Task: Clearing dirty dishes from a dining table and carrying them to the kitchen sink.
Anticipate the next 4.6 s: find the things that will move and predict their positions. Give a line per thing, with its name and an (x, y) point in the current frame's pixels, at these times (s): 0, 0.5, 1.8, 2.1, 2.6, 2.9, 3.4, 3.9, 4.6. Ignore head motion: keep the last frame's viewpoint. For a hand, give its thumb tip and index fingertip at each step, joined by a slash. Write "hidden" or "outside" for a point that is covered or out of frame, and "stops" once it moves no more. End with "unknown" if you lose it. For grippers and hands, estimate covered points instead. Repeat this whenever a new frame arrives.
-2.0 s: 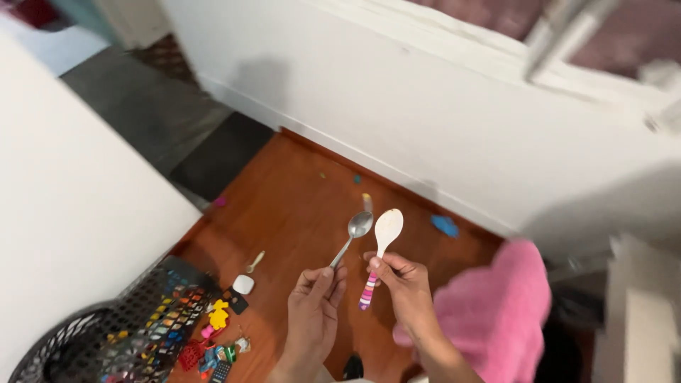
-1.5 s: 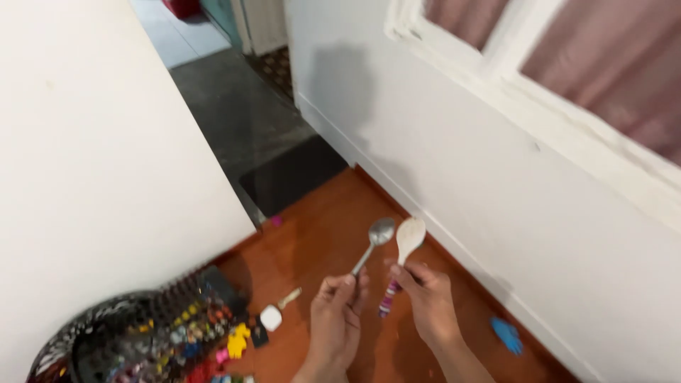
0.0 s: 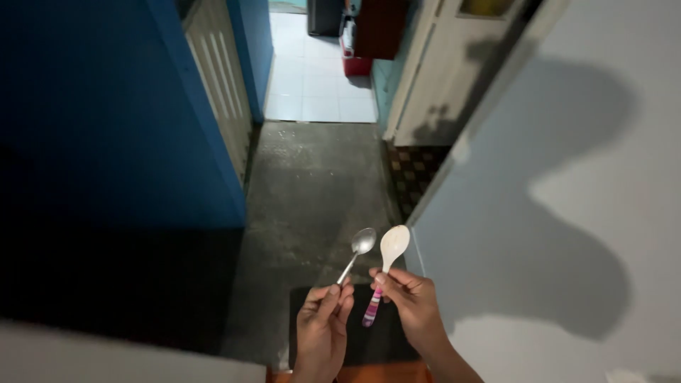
metal spoon: (353, 259) (331, 139) outside outside outside outside outside outside outside
white plastic spoon with pink striped handle: (385, 270) (353, 147) (312, 2) outside outside outside outside outside outside
left hand: (332, 288)/(336, 287) (316, 164)/(317, 163) (286, 4)/(288, 5) outside outside outside outside outside outside
right hand: (381, 277)/(373, 272) (349, 150)/(344, 151) (309, 2)/(306, 6) outside outside outside outside outside outside

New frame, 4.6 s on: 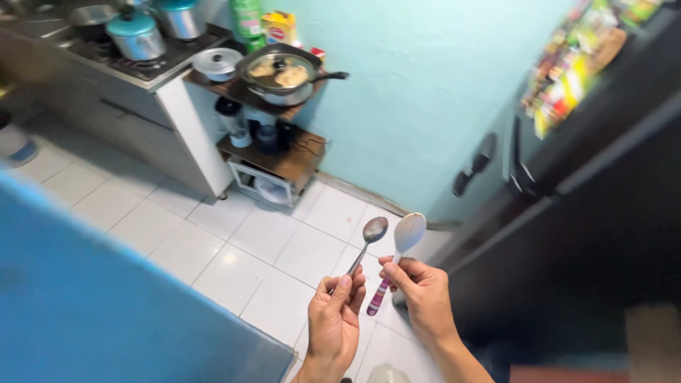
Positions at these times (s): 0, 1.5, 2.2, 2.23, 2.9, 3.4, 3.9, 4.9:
metal spoon: (364, 249) (102, 89) outside outside outside outside outside (8, 11)
white plastic spoon with pink striped handle: (396, 260) (123, 77) (13, 25) (10, 24) outside outside outside (0, 3)
left hand: (343, 280)/(342, 280) (113, 117)/(113, 118) (2, 61)/(2, 61) outside outside outside outside (7, 23)/(11, 27)
right hand: (389, 266)/(382, 262) (123, 85)/(122, 92) (13, 31)/(12, 37) (9, 29)/(8, 36) outside outside outside (12, 15)/(12, 20)

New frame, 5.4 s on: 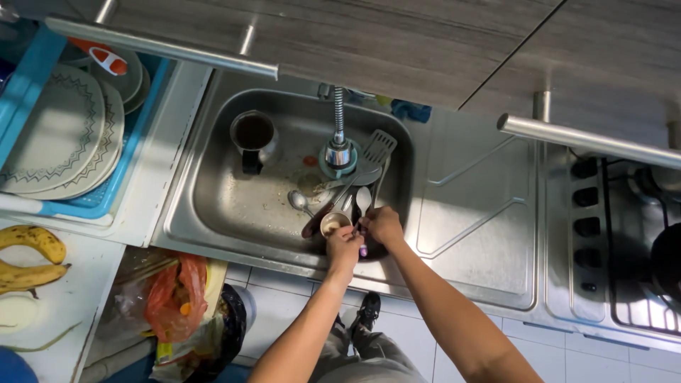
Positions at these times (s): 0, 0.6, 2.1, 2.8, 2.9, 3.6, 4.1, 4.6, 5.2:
metal spoon: (354, 217) (366, 210) hidden hidden hidden hidden hidden hidden hidden
white plastic spoon with pink striped handle: (364, 218) (381, 222) hidden hidden hidden hidden hidden hidden hidden
left hand: (362, 236)/(354, 226) (430, 276)/(430, 247) outside outside outside outside outside outside outside
right hand: (361, 219)/(366, 219) (438, 277)/(449, 246) outside outside outside outside outside outside outside

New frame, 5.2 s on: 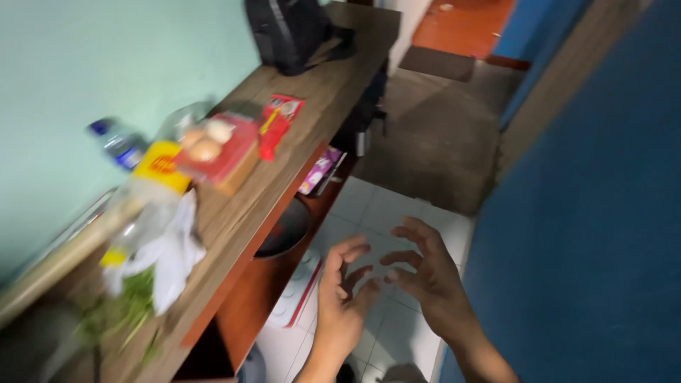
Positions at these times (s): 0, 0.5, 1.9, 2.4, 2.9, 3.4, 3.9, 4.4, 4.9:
left hand: (375, 287)/(365, 242) (448, 165)/(444, 133) outside outside outside outside outside outside outside
right hand: (390, 276)/(401, 223) (465, 166)/(485, 129) outside outside outside outside outside outside outside

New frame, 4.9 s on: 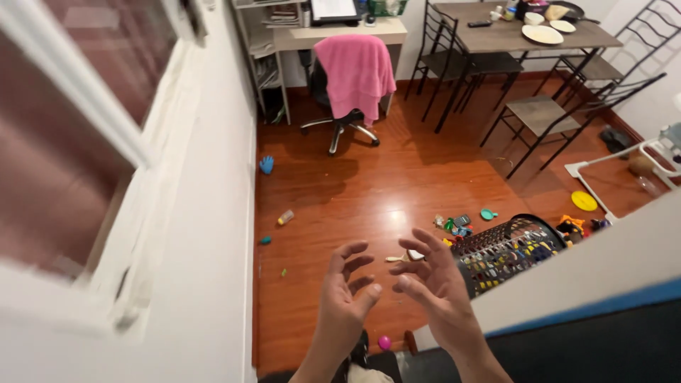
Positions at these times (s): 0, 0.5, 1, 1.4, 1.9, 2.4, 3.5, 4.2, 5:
left hand: (377, 287)/(364, 246) (389, 155)/(382, 126) (407, 92)/(406, 71) (428, 44)/(431, 29) (464, 19)/(467, 7) (496, 5)/outside outside (548, 20)/(548, 16) (523, 42)/(522, 37)
right hand: (401, 281)/(414, 233) (406, 143)/(418, 118) (426, 80)/(440, 66) (442, 44)/(459, 34) (473, 18)/(488, 11) outside outside (559, 25)/(561, 26) (557, 59)/(562, 60)

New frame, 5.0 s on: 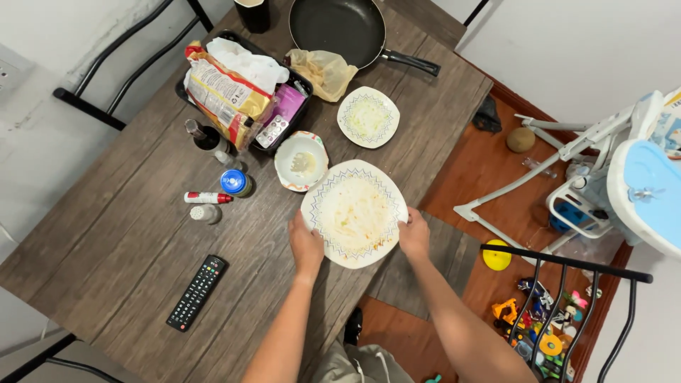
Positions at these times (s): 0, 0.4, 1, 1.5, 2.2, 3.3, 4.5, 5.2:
large dirty white plate with blue zigzag pattern: (354, 213) (352, 237) (291, 337) outside outside outside outside hidden
left hand: (314, 231)/(300, 210) (309, 257)/(297, 235) outside outside outside outside outside outside
right hand: (400, 222)/(405, 209) (400, 242)/(404, 227) (351, 291)/(341, 270) outside outside outside outside outside

